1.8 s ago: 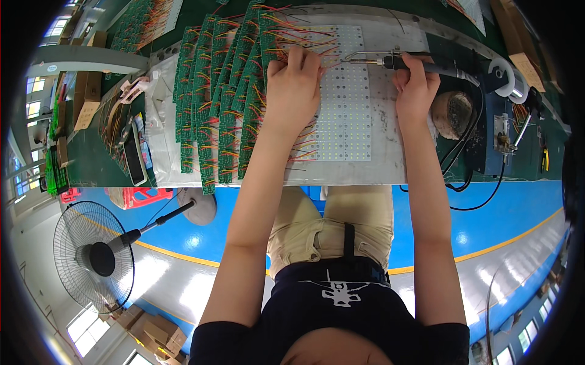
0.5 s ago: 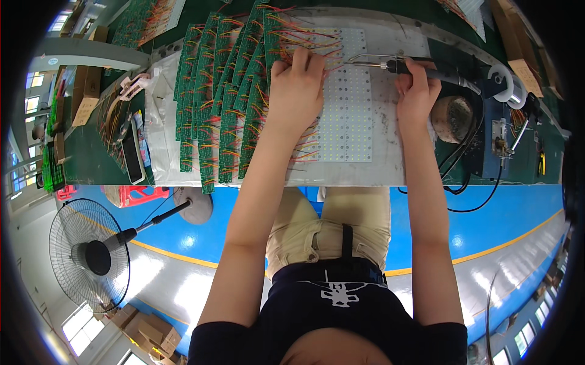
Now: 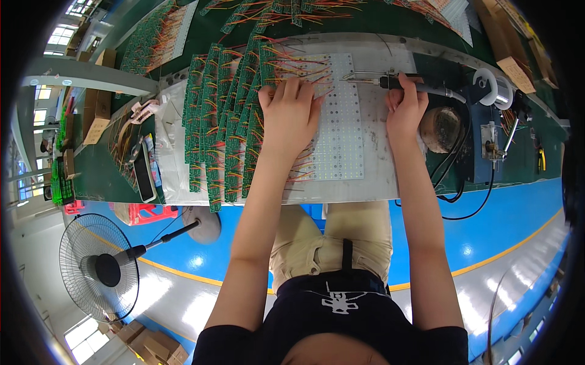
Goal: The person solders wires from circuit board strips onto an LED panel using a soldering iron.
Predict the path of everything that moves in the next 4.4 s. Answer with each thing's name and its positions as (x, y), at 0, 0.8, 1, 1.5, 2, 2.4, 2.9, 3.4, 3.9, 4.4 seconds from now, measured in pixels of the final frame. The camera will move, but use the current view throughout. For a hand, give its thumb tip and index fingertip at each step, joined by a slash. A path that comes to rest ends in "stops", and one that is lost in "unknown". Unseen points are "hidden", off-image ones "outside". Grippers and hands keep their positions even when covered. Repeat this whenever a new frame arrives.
soldering iron with solder feed tube: (401, 83) (396, 82) (396, 83) (394, 80) (392, 80) (391, 80) (394, 83) (393, 83) stops
left hand: (316, 99)/(312, 93) (259, 86)/(254, 88) (262, 76)/(258, 77) (255, 59)/(250, 60) (233, 38)/(226, 43) (228, 9)/(213, 4) (238, 17)/(231, 12) (222, 9)/(215, 12) (239, 19)/(231, 27) (221, 6)/(215, 9)
right hand: (401, 74)/(407, 86) (394, 73)/(399, 80) (394, 72)/(396, 80) (388, 69)/(390, 77) (390, 70)/(391, 77) (386, 71)/(388, 77) (389, 73)/(392, 81) (387, 72)/(392, 80) (386, 72)/(390, 80) (383, 73)/(386, 82)

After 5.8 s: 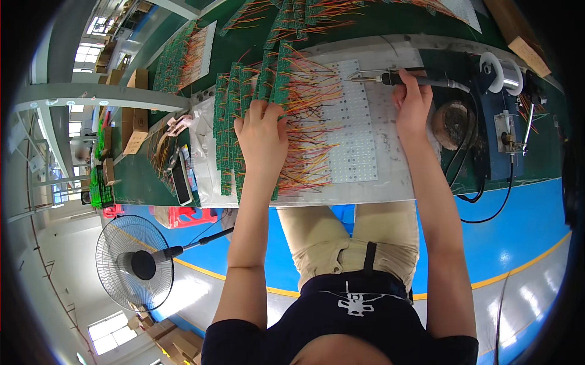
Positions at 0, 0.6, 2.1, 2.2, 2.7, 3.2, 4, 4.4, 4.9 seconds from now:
soldering iron with solder feed tube: (403, 78) (402, 78) (401, 78) (400, 77) (403, 78) (400, 88) (398, 91) (402, 91) (405, 88)
left hand: (282, 122)/(280, 112) (280, 121)/(278, 114) (327, 114)/(324, 113) (327, 112)/(324, 111) (325, 104)/(321, 107) (328, 105)/(325, 104) (329, 106)/(325, 105) (329, 104)/(326, 105) (336, 115)/(332, 108)
right hand: (401, 70)/(407, 77) (400, 69)/(405, 77) (401, 70)/(405, 77) (400, 70)/(405, 77) (402, 69)/(408, 78) (399, 78)/(402, 85) (397, 82)/(400, 89) (400, 81)/(404, 90) (403, 79)/(408, 87)

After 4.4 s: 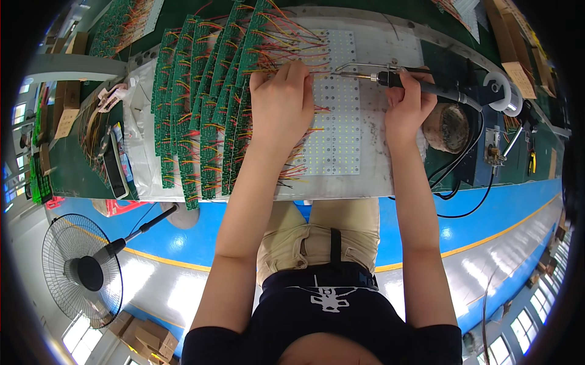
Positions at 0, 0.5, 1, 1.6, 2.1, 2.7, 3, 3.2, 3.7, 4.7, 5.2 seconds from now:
left hand: (307, 78)/(304, 79) (315, 93)/(312, 84) (311, 88)/(310, 83) (310, 84)/(310, 80) (310, 86)/(310, 81) (311, 85)/(311, 81) (313, 87)/(310, 83) (308, 86)/(308, 79) (245, 118)/(246, 107) (250, 118)/(250, 109) (294, 123)/(292, 117)

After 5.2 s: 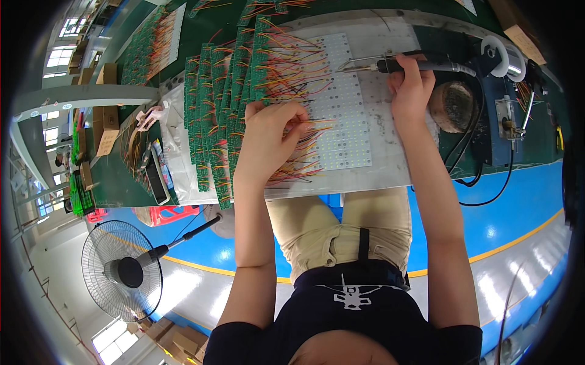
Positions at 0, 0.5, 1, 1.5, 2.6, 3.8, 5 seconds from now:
soldering iron with solder feed tube: (399, 65) (401, 65) (395, 73) (395, 72) (396, 73) (400, 83) (404, 82)
left hand: (307, 125)/(304, 120) (308, 114)/(307, 114) (310, 99)/(308, 101) (311, 98)/(311, 99) (311, 98)/(311, 98) (316, 99)/(313, 96) (316, 101)/(312, 97)
right hand: (400, 54)/(402, 63) (401, 55)/(403, 64) (392, 61)/(396, 69) (394, 62)/(395, 68) (395, 61)/(398, 69) (399, 73)/(403, 82) (404, 73)/(408, 81)

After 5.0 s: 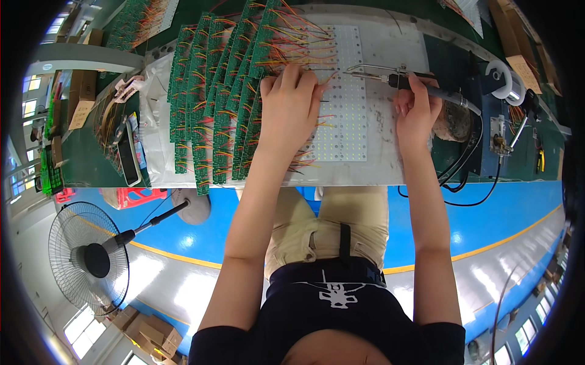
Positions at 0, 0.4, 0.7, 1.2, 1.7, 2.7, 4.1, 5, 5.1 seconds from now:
left hand: (316, 88)/(313, 83) (255, 99)/(244, 99) (256, 99)/(248, 98) (252, 82)/(247, 81) (255, 85)/(249, 77) (270, 90)/(266, 82) (312, 89)/(315, 85) (310, 95)/(318, 86) (309, 95)/(318, 85)

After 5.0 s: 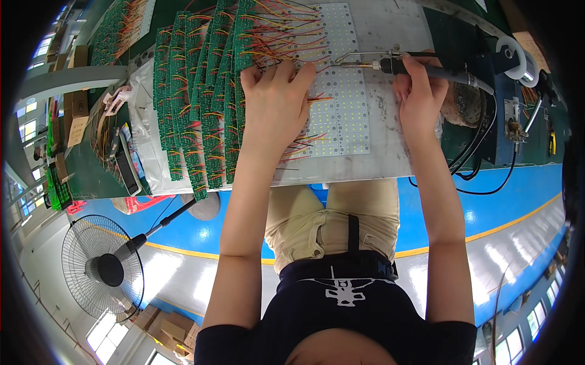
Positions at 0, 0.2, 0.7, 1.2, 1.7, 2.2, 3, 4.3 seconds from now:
left hand: (301, 85)/(308, 74) (300, 85)/(309, 73) (300, 84)/(309, 73) (300, 89)/(310, 69) (300, 84)/(307, 74) (302, 84)/(309, 73) (303, 88)/(310, 70) (248, 109)/(243, 99)

